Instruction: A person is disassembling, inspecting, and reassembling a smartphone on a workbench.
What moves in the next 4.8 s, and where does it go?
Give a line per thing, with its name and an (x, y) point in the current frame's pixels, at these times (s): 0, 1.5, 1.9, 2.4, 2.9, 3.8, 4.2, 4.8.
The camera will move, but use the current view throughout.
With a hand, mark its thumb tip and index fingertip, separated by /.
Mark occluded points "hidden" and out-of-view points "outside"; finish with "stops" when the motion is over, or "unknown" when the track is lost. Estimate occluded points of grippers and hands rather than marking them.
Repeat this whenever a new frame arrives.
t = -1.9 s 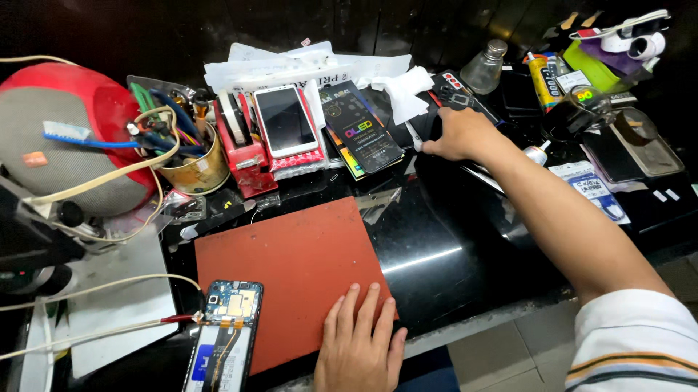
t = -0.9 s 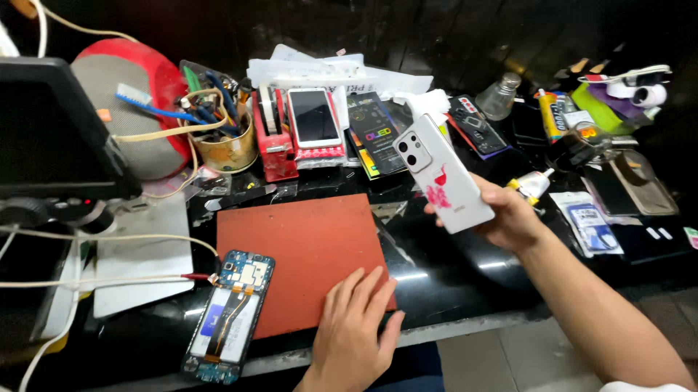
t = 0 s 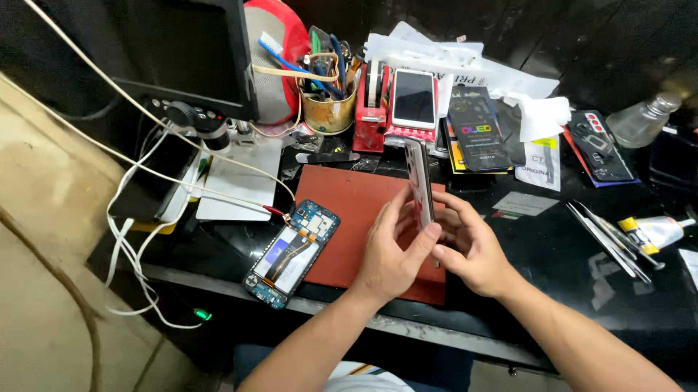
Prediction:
smartphone body with exposed internals: (420, 191) (476, 180) (466, 184) (394, 203) (385, 202) (380, 197) (367, 186) (379, 198)
phone back cover, white floral outside and dark inside: (414, 191) (395, 203) (404, 210) (409, 207) stops
brass-collared scraping tool: (635, 246) (635, 246) (635, 246) (635, 246) (607, 228) (549, 180) (431, 238) (455, 208)
left hand: (442, 229)/(409, 185) (387, 207)/(396, 187) (410, 221)/(376, 177) (391, 215)/(393, 188) (367, 201)/(386, 184) (350, 200)/(381, 180) (346, 199)/(366, 174) (379, 197)/(372, 177)
right hand: (431, 250)/(432, 189) (542, 192)/(471, 193) (539, 196)/(475, 193) (470, 213)/(452, 209) (600, 227)/(609, 222) (543, 184)/(556, 176) (437, 247)/(427, 237) (463, 222)/(458, 196)

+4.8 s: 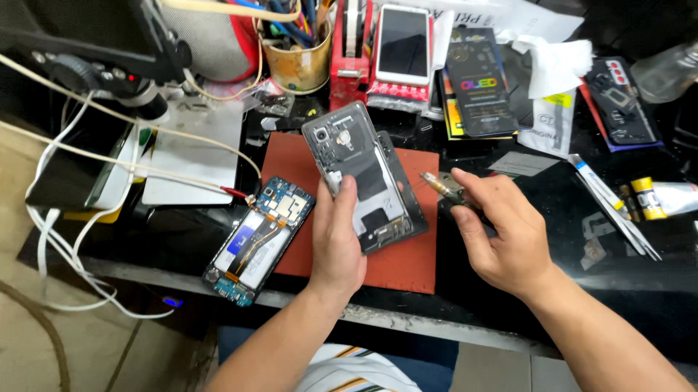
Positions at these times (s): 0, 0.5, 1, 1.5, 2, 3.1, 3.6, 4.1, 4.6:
smartphone body with exposed internals: (358, 177) (401, 205) (410, 208) (416, 213) (432, 226) (335, 155) (339, 155) (361, 162) (365, 157)
brass-collared scraping tool: (452, 194) (463, 189) (469, 186) (463, 189) (492, 197) (430, 214) (430, 214) (431, 219) (415, 213)
left hand: (356, 179)/(349, 149) (384, 199)/(412, 189) (391, 200)/(422, 192) (397, 205)/(428, 196) (412, 213)/(442, 210) (305, 177)/(329, 137) (319, 185)/(340, 142) (344, 203)/(366, 152) (342, 196)/(368, 154)
right hand: (460, 205)/(455, 174) (467, 200)/(456, 172) (474, 195)/(453, 173) (459, 198)/(447, 175) (455, 187)/(449, 189) (432, 218)/(425, 207) (434, 215)/(427, 204) (424, 224)/(424, 195) (433, 216)/(425, 200)

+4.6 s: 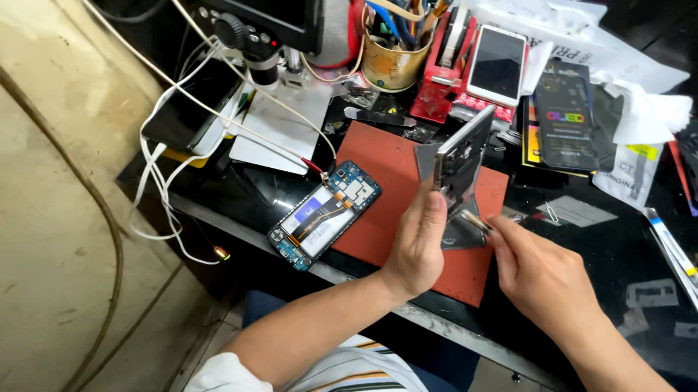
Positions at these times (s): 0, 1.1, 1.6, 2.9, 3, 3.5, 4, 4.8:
smartphone body with exposed internals: (462, 163) (453, 166) (442, 165) (426, 161) (427, 160) (451, 166) (444, 164) (434, 161)
brass-collared scraping tool: (485, 229) (493, 237) (494, 233) (494, 243) (494, 243) (484, 239) (479, 237) (487, 243)
left hand: (436, 194)/(462, 162) (429, 198)/(451, 161) (430, 197)/(444, 162) (404, 177)/(421, 145) (408, 178)/(424, 144) (425, 202)/(442, 165) (419, 199)/(434, 167) (420, 200)/(432, 168)
right hand: (498, 237)/(493, 220) (486, 239)/(489, 222) (492, 238)/(489, 224) (495, 245)/(491, 237) (494, 245)/(491, 237) (493, 245)/(484, 235) (479, 247)/(480, 231) (474, 249)/(483, 223)

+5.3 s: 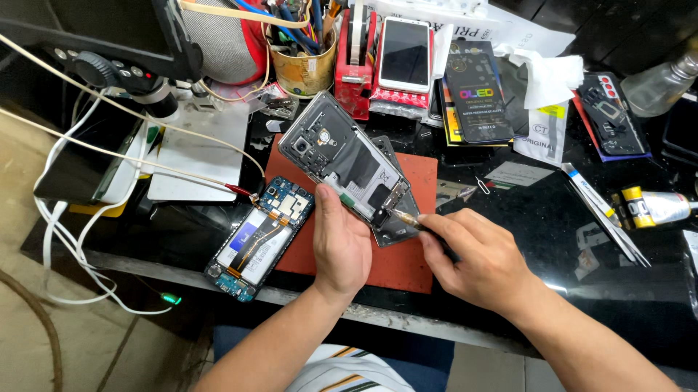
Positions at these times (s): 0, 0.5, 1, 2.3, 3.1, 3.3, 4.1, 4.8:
smartphone body with exposed internals: (342, 159) (352, 162) (379, 165) (365, 162) (366, 153) (366, 130) (359, 145) (352, 141)
brass-collared scraping tool: (422, 226) (422, 228) (413, 224) (423, 229) (431, 225) (448, 216) (437, 213) (460, 197)
left hand: (327, 184)/(340, 143) (346, 195)/(356, 153) (363, 211)/(379, 167) (344, 200)/(365, 168) (347, 177)/(350, 145) (356, 151)/(359, 129) (369, 172)/(345, 136) (357, 172)/(332, 137)
right hand: (423, 231)/(417, 221) (422, 231)/(417, 220) (425, 233)/(415, 223) (415, 236)/(415, 209) (431, 234)/(429, 215) (450, 224)/(450, 212) (433, 217)/(430, 199) (453, 197)/(453, 183)

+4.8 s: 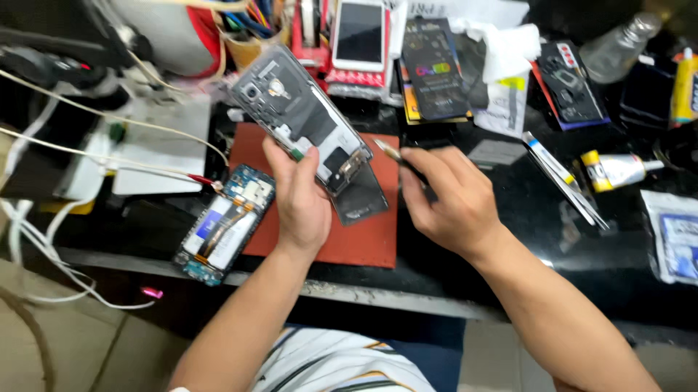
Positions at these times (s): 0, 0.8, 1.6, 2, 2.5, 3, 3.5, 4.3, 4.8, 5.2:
smartphone body with exposed internals: (302, 120) (313, 123) (325, 122) (337, 124) (335, 122) (338, 123) (331, 123) (310, 123) (295, 122) (310, 121)
brass-collared scraping tool: (406, 164) (399, 175) (400, 176) (393, 171) (397, 172) (406, 178) (401, 174) (405, 177) (395, 180) (399, 179)
left hand: (309, 149)/(284, 117) (315, 151)/(300, 119) (324, 157)/(322, 121) (330, 161)/(333, 128) (325, 157)/(330, 125) (328, 158)/(334, 126) (325, 154)/(330, 125) (300, 156)/(296, 125) (291, 147)/(283, 115) (304, 168)/(296, 142)
right hand: (400, 165)/(398, 151) (404, 176)/(397, 167) (396, 179)/(396, 162) (395, 183)/(393, 167) (406, 177)/(402, 159) (400, 182)/(401, 159) (410, 177)/(405, 157) (403, 184)/(400, 167) (401, 181)/(395, 172) (405, 183)/(401, 173)

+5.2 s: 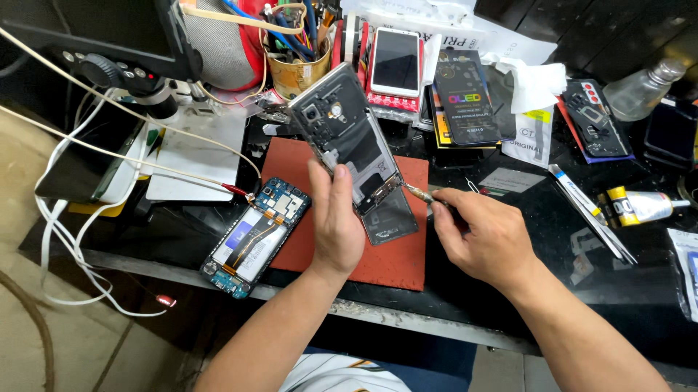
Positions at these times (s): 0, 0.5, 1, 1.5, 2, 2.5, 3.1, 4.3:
smartphone body with exposed internals: (346, 138) (365, 139) (371, 140) (364, 135) (359, 135) (361, 137) (359, 138) (345, 142)
left hand: (338, 183)/(329, 157) (358, 178)/(372, 160) (365, 181)/(374, 157) (359, 179)/(362, 152) (356, 176)/(358, 147) (354, 175)/(357, 147) (349, 164)/(346, 131) (327, 157)/(325, 124)
right hand: (437, 204)/(433, 194) (430, 205)/(430, 197) (430, 205)/(426, 195) (427, 207)/(429, 180) (420, 207)/(428, 182) (423, 204)/(426, 184) (429, 205)/(428, 191) (434, 207)/(429, 186)

